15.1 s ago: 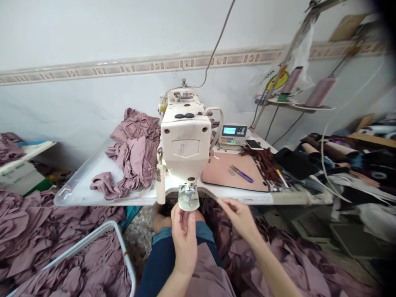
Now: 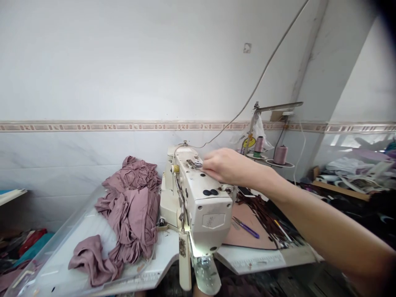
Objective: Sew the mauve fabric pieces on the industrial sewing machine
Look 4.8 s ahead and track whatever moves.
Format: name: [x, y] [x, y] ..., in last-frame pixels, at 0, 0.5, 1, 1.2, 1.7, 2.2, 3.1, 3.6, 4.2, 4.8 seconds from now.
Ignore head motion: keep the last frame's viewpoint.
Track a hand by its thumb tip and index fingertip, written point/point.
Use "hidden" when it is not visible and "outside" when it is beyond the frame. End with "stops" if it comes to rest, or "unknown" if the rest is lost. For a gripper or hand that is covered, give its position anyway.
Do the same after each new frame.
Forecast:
bobbin wound with thread: hidden [204, 157] [226, 176] [245, 263] [238, 293] outside outside outside outside outside
right hand: [204, 168]/[213, 176] [206, 157]/[213, 161] [228, 178]/[239, 187] [247, 263]/[248, 274] outside outside outside outside outside outside

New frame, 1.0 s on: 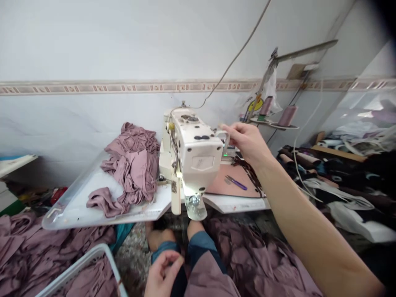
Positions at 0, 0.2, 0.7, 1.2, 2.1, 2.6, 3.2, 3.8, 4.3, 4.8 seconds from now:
small metal bobbin case: hidden [192, 246] hidden hidden [197, 258] [196, 253] [195, 258] [197, 263] [197, 262] [201, 267]
bobbin wound with thread: [220, 127] [228, 199] [220, 220] [212, 238] [205, 265] [198, 252] [195, 257] [196, 262] hidden hidden
left hand: [181, 258]/[180, 260] [192, 246]/[188, 242] [206, 249]/[206, 236] [187, 288]/[189, 279] [203, 263]/[199, 255] [200, 253]/[196, 248] [198, 258]/[196, 250] [201, 263]/[195, 261] [198, 266]/[198, 263] [197, 271]/[204, 267]
right hand: [221, 127]/[232, 139] [230, 199]/[229, 208] [208, 242]/[204, 243] [213, 234]/[211, 242] [203, 258]/[204, 269] [202, 241]/[197, 265] [203, 255]/[203, 267] [192, 248]/[196, 257] [206, 244]/[203, 258] [202, 248]/[196, 260]

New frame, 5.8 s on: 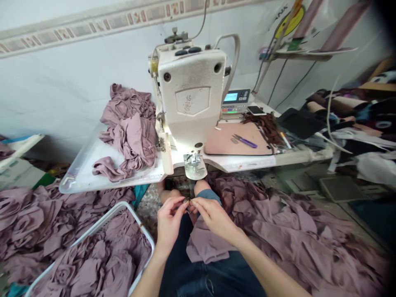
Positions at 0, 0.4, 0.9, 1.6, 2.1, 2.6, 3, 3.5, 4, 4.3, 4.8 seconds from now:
small metal bobbin case: [189, 203] [187, 202] [189, 203] [188, 201] [188, 202] [189, 204] [191, 207] [190, 204] [197, 210] [198, 214] [193, 184]
left hand: [186, 204]/[185, 200] [187, 204]/[186, 200] [188, 205]/[188, 201] [187, 205]/[185, 200] [186, 206]/[186, 202] [186, 208]/[187, 204] [187, 211]/[194, 207] [188, 208]/[188, 202] [193, 212]/[200, 206] [193, 216]/[197, 218] [195, 186]/[190, 190]
right hand: [194, 203]/[190, 212] [194, 205]/[190, 213] [195, 203]/[191, 212] [197, 206]/[189, 211] [195, 206]/[187, 210] [194, 205]/[187, 210] [197, 197]/[190, 211] [211, 190]/[209, 203] [194, 216]/[191, 208] [196, 223]/[193, 215] [209, 221]/[202, 212]

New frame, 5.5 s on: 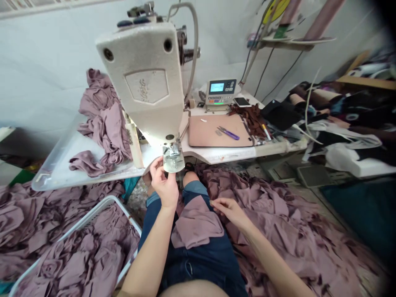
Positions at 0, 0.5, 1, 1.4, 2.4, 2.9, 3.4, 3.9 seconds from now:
mauve fabric piece: [197, 224] [194, 226] [192, 225] [177, 221] [172, 173] [171, 173] [162, 176] [168, 213]
left hand: [175, 164]/[174, 168] [165, 165]/[161, 172] [183, 183]/[182, 186] [177, 205]/[176, 210] [164, 156]/[157, 164] [160, 155]/[159, 162] [151, 165]/[153, 166] [178, 209]/[177, 201]
right hand: [212, 202]/[213, 208] [197, 230]/[195, 223] [190, 232]/[192, 231] [182, 208]/[186, 212] [181, 156]/[188, 165] [186, 156]/[189, 159] [167, 180]/[168, 187] [177, 219]/[194, 222]

